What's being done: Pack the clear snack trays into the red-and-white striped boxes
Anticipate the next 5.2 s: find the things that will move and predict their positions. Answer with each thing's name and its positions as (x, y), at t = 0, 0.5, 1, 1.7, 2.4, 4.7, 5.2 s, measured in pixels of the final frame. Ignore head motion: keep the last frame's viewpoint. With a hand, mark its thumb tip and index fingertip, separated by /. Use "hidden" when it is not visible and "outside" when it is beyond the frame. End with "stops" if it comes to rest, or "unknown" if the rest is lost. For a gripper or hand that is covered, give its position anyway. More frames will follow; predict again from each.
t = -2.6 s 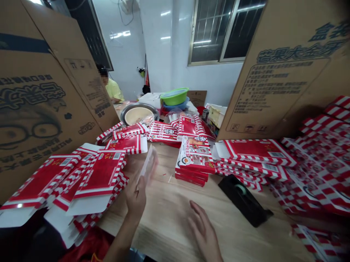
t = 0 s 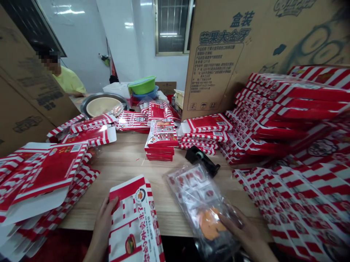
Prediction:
red-and-white striped window box: (133, 224) (156, 238) (158, 243) (180, 256) outside (134, 222) (134, 222)
red-and-white striped window box: (52, 169) (52, 169) (52, 169) (52, 169) (52, 169) (158, 243) outside
clear plastic snack tray: (201, 207) (207, 202) (192, 192) (226, 171) (208, 192) hidden hidden
clear plastic snack tray: (197, 200) (192, 191) (188, 192) (183, 188) (183, 188) (231, 206) (206, 204)
left hand: (120, 198)/(118, 194) (143, 197)/(142, 196) (140, 198)/(145, 199) (162, 204)/(164, 211) (180, 224)/(177, 228) (133, 180)/(137, 191) outside/(175, 245)
right hand: (224, 213)/(224, 207) (233, 208)/(237, 207) (198, 200)/(200, 187) (221, 183)/(218, 184) (233, 169)/(240, 150) (238, 220)/(238, 210) (207, 220)/(206, 205)

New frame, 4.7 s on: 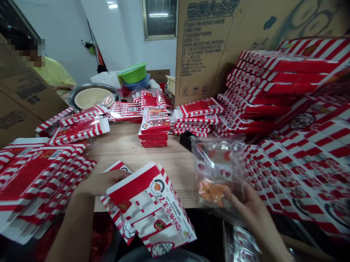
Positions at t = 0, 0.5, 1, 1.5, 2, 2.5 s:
red-and-white striped window box: (153, 211) (170, 224) (182, 239) (196, 224) (197, 229) (193, 228)
clear plastic snack tray: (219, 177) (199, 180) (202, 192) (214, 162) (214, 168) (202, 177)
left hand: (127, 162)/(133, 173) (165, 228)/(170, 213) (153, 260)/(166, 258) (177, 217)/(178, 210) (179, 194)/(173, 193) (174, 191)/(168, 185)
right hand: (225, 188)/(226, 181) (199, 194)/(199, 182) (209, 192)/(212, 191) (226, 179)/(222, 171) (228, 195)/(217, 186) (222, 157)/(217, 156)

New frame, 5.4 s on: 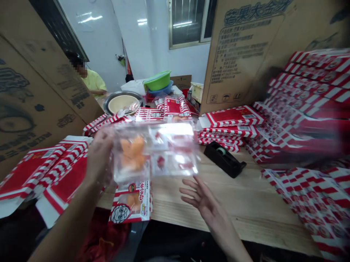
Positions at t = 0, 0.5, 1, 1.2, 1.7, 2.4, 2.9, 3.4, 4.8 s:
red-and-white striped window box: (71, 182) (89, 174) (127, 206) (163, 237) (187, 240) (214, 245) (224, 251) outside (201, 251)
clear plastic snack tray: (155, 151) (212, 164) (283, 179) (292, 193) (263, 205) (243, 170) (244, 179) hidden hidden
left hand: (115, 135)/(118, 135) (83, 193)/(77, 180) unknown

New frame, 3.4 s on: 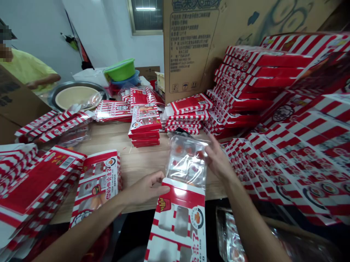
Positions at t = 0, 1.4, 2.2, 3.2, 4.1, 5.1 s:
red-and-white striped window box: (178, 227) (161, 224) (89, 188) stops
red-and-white striped window box: (38, 182) (38, 182) (31, 164) (149, 195) (149, 195) (180, 227)
clear plastic snack tray: hidden (66, 138) (66, 138) (76, 118) (204, 191) (194, 157)
left hand: (168, 186)/(161, 188) (146, 185)/(139, 194) (19, 183)/(16, 173) (76, 116)/(75, 119) (182, 152)/(184, 145) (164, 183)/(159, 182)

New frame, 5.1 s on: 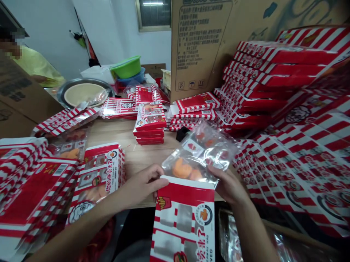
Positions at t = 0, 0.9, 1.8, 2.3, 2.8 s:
red-and-white striped window box: (183, 226) (186, 238) (171, 221) (94, 179) (92, 181)
red-and-white striped window box: (36, 191) (36, 191) (36, 191) (39, 189) (49, 190)
clear plastic snack tray: (200, 156) (199, 169) hidden hidden hidden
left hand: (168, 181)/(163, 180) (175, 196)/(169, 178) (154, 186)/(150, 194) (61, 192)/(32, 186) (57, 191)/(29, 184)
right hand: (209, 164)/(207, 159) (221, 150)/(216, 146) (194, 200)/(187, 176) (108, 184)/(116, 160) (125, 168)/(129, 155)

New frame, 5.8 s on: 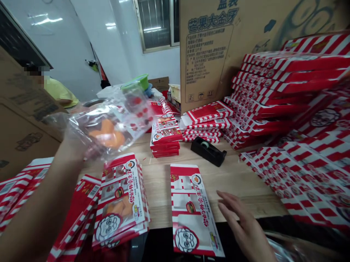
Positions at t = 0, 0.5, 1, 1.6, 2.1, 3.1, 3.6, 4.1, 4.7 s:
red-and-white striped window box: (192, 210) (193, 213) (202, 236) (219, 253) (229, 260) (223, 258) (226, 259) (211, 219) (198, 183)
clear plastic snack tray: hidden (250, 171) (262, 183) (246, 166) (241, 176) (214, 192) (226, 256) (210, 218) (197, 186)
right hand: (219, 206)/(214, 196) (244, 189)/(237, 183) (253, 194)/(252, 195) (253, 176)/(248, 172) (258, 197)/(246, 187) (244, 184)/(232, 181) (253, 226)/(247, 235) (227, 223)/(232, 205) (229, 188)/(222, 185)

